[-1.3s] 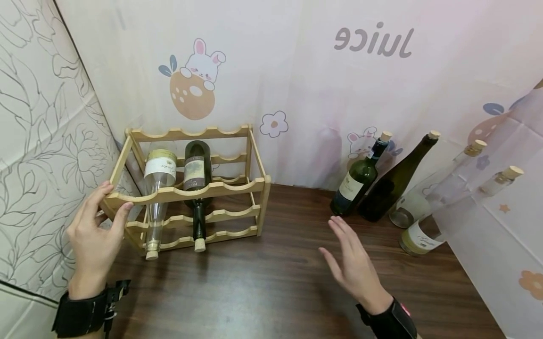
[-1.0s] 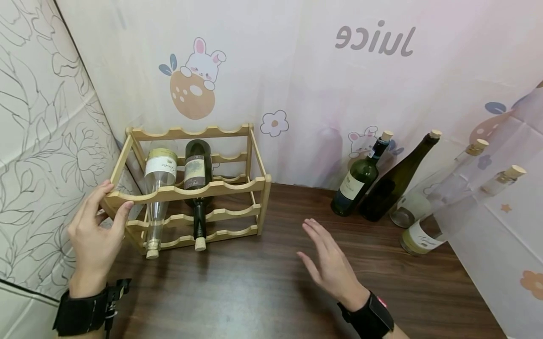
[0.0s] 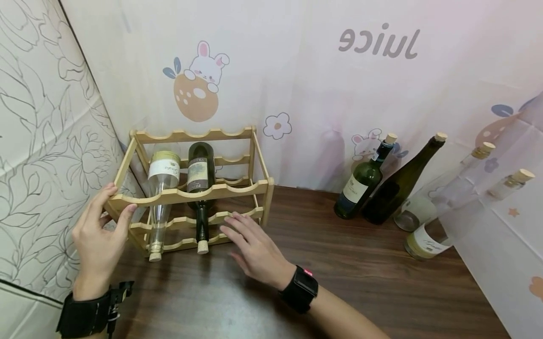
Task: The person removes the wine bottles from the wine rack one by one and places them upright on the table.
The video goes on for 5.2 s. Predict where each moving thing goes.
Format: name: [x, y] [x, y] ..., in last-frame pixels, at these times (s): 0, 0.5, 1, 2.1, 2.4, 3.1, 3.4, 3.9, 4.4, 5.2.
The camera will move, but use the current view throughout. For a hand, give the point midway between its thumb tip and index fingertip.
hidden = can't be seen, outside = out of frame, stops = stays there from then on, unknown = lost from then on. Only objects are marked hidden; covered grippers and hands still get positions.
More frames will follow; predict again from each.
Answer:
dark green wine bottle with cream and brown label: [200, 183] [200, 183] [200, 183] [202, 183] [202, 186] [203, 229] [209, 243] [223, 263] [255, 271] [358, 232]
right hand: [232, 242] [206, 225] [208, 218] [206, 218] [210, 225] [213, 269] [222, 287] [245, 308] [292, 283] [380, 217]

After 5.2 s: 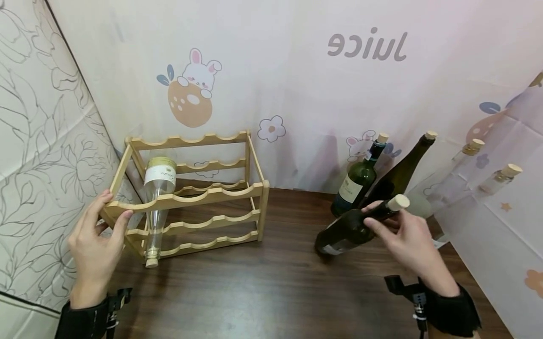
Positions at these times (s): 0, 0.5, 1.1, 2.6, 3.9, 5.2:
dark green wine bottle with cream and brown label: [352, 231] [390, 224] [404, 220] stops
right hand: [374, 215] [416, 204] [436, 197] [436, 195] [235, 248] [163, 233]

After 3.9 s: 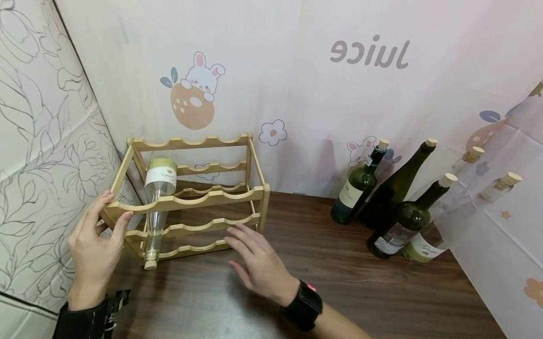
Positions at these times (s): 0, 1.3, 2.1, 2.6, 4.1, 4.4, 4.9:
clear wine bottle with white and gold label: [159, 195] [159, 195] [160, 195] [162, 195] [158, 253] [165, 264] [181, 273]
right hand: [235, 251] [162, 235] [157, 231] [160, 230] [170, 301] [178, 318] [213, 314]

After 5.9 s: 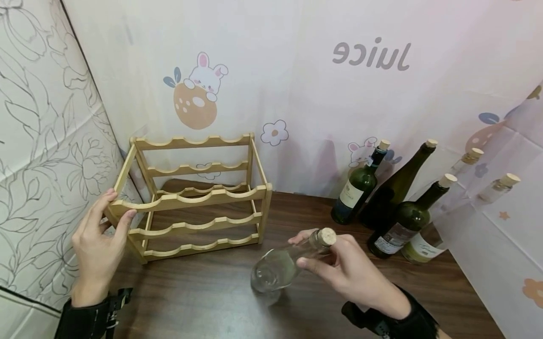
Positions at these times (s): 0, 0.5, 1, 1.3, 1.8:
clear wine bottle with white and gold label: [284, 263] [341, 236] [368, 223] [374, 219] hidden
right hand: [303, 254] [358, 216] [389, 198] [397, 193] unknown

